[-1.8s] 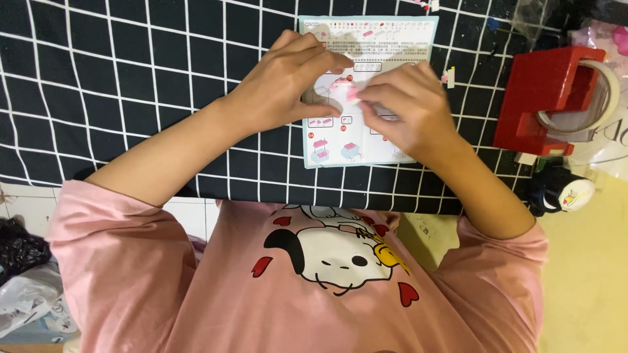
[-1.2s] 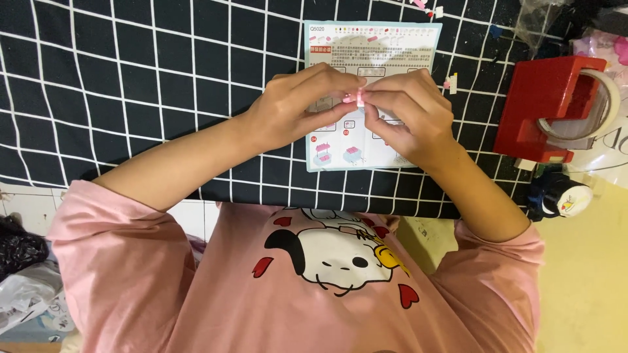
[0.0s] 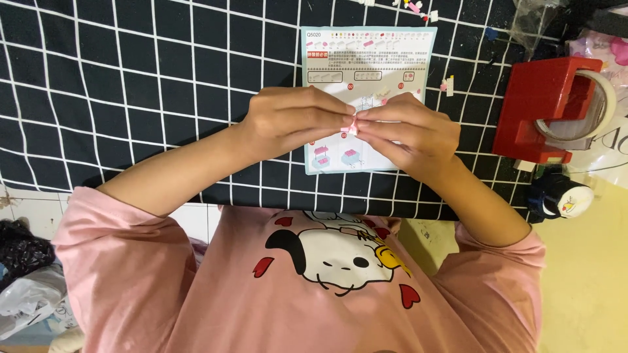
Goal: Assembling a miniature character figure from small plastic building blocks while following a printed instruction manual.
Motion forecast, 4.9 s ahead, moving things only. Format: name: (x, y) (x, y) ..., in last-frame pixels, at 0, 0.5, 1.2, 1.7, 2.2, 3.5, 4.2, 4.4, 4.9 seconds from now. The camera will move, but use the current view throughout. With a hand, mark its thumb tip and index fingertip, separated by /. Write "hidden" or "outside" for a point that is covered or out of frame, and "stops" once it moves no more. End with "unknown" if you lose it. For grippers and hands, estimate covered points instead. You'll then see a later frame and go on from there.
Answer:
pink and white block assembly: (350, 125) (350, 122) (349, 121) (351, 130) (364, 70) (320, 45) (329, 66) stops
left hand: (345, 122)/(348, 123) (354, 137)/(355, 118) (353, 140)/(357, 112) (354, 134)/(357, 110) (356, 67)/(360, 52) (322, 59)/(311, 48) (327, 60)/(308, 70) (315, 61)/(311, 66) (321, 68)/(316, 70)
right hand: (361, 128)/(358, 126) (358, 126)/(356, 115) (359, 125)/(357, 114) (347, 137)/(347, 116) unknown

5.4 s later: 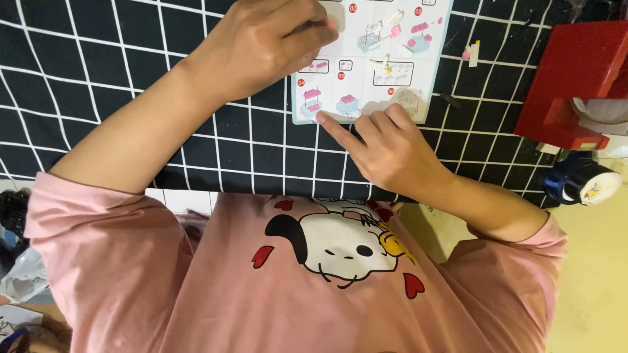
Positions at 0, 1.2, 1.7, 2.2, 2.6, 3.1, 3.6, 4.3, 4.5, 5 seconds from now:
pink and white block assembly: hidden (333, 14) (342, 33) (342, 33) (343, 31) (347, 30) (352, 39) (335, 12) (345, 25) (345, 19)
left hand: (318, 32)/(324, 27) (326, 20)/(328, 10) (332, 45)/(336, 38) (332, 45)/(337, 38) (334, 42)/(340, 38) (335, 42)/(340, 36) (334, 57)/(338, 53) (334, 21)/(336, 2) (336, 33)/(345, 19) (336, 29)/(342, 20)
right hand: (363, 127)/(320, 113) (465, 60)/(442, 27) (465, 62)/(438, 43) (473, 48)/(450, 27) (464, 51)/(437, 38) (467, 57)/(447, 36) (456, 55)/(436, 42) (413, 29)/(405, 11) (408, 27)/(398, 16) (411, 38)/(410, 30)

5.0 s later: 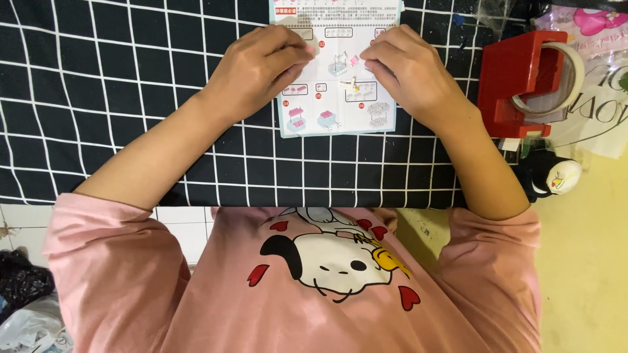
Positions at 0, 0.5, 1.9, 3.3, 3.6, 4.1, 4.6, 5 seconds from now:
pink and white block assembly: (311, 50) (273, 35) (251, 49) stops
white block strip with yellow stud: (352, 85) (352, 85) (352, 85) (334, 115) stops
white strip with pink block: (354, 58) hidden (384, 61) stops
left hand: (306, 59)/(309, 51) (277, 36)/(280, 27) (310, 149)/(312, 113) (336, 121)/(342, 102) (334, 117)/(341, 91) (332, 111)/(338, 98) (332, 111)/(337, 96) (339, 126)/(340, 103)
right hand: (367, 63)/(364, 57) (339, 92)/(333, 57) (411, 63)/(402, 54) (349, 120)/(339, 115) (344, 123)/(339, 109) (348, 116)/(342, 113) (350, 107)/(348, 94) (348, 113)/(343, 109)

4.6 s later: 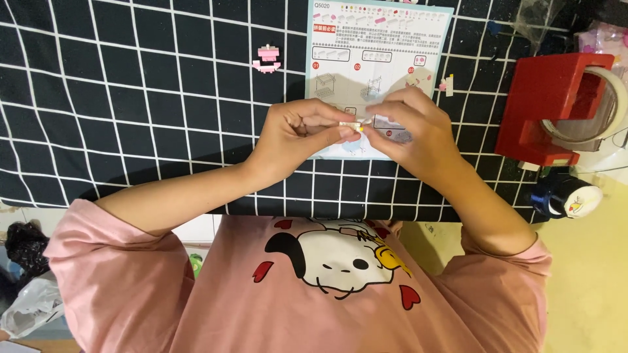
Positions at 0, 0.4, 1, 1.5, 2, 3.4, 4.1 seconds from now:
white block strip with yellow stud: (351, 126) (351, 134) (351, 168) (349, 162) (352, 155) (328, 121) hidden
left hand: (350, 134)/(357, 117) (357, 150)/(360, 126) (350, 174)/(358, 165) (352, 169)/(357, 154) (353, 161)/(359, 150) (329, 132)/(338, 108) (357, 139)/(365, 130)
right hand: (368, 121)/(367, 109) (367, 133)/(363, 131) (369, 163)/(359, 165) (373, 168)/(363, 162) (362, 150)/(361, 152) (385, 121)/(386, 112) (365, 136)/(384, 115)

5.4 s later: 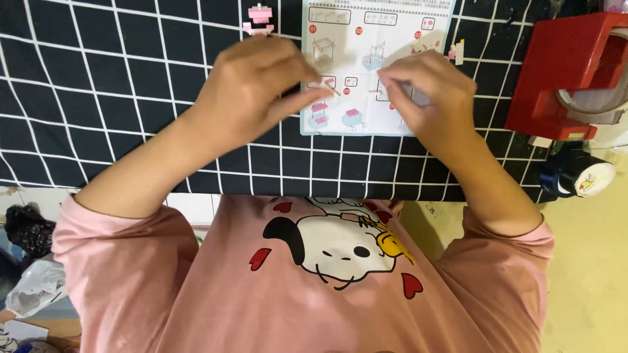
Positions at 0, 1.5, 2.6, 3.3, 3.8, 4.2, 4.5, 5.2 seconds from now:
white block plate with yellow tip: (458, 53) (451, 54) (354, 148) (359, 125) (379, 71) (353, 68) (350, 69) (335, 84)
left hand: (331, 100)/(315, 79) (328, 106)/(321, 70) (351, 150)/(354, 144) (348, 126)/(355, 125) (339, 118)/(345, 113) (323, 95)/(317, 91) (321, 103)/(316, 80) (327, 97)/(314, 94)
right hand: (387, 75)/(382, 79) (452, 58)/(452, 42) (361, 156)/(361, 146) (356, 136)/(357, 126) (389, 74)/(385, 68) (366, 68)/(352, 65) (361, 70)/(351, 59) (344, 84)/(338, 70)

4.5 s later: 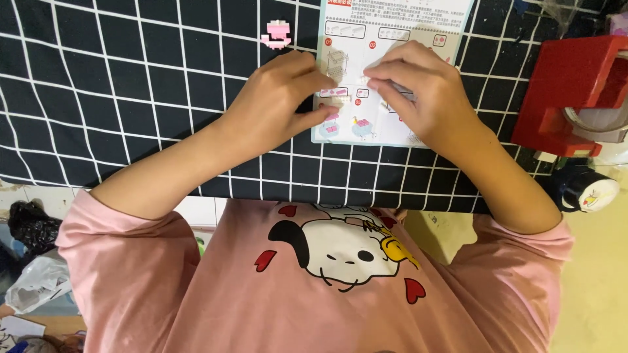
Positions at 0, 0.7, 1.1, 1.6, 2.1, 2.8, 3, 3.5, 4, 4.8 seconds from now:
white block strip with yellow stud: (339, 99) (342, 95) (341, 93) (344, 87) (348, 86) (344, 90) (342, 92) (338, 95) (337, 89) (338, 90)
white block plate with yellow tip: (364, 79) (349, 94) (349, 95) (351, 91) (351, 90) (349, 92) (349, 92) (347, 93) (352, 91) (352, 91)
left hand: (334, 110)/(329, 89) (340, 106)/(327, 102) (327, 100)/(301, 102) (337, 112)/(331, 80) (346, 111)/(337, 74) (341, 105)/(335, 79) (341, 101)/(338, 84) (332, 96)/(336, 78) (333, 96)/(333, 74) (336, 109)/(320, 89)
right hand: (374, 80)/(365, 70) (357, 93)/(352, 80) (340, 112)/(350, 76) (344, 107)/(345, 77) (454, 68)/(453, 72) (394, 91)/(400, 91) (383, 99)/(380, 92) (349, 83)/(349, 86) (355, 111)/(353, 77) (351, 115)/(364, 70)

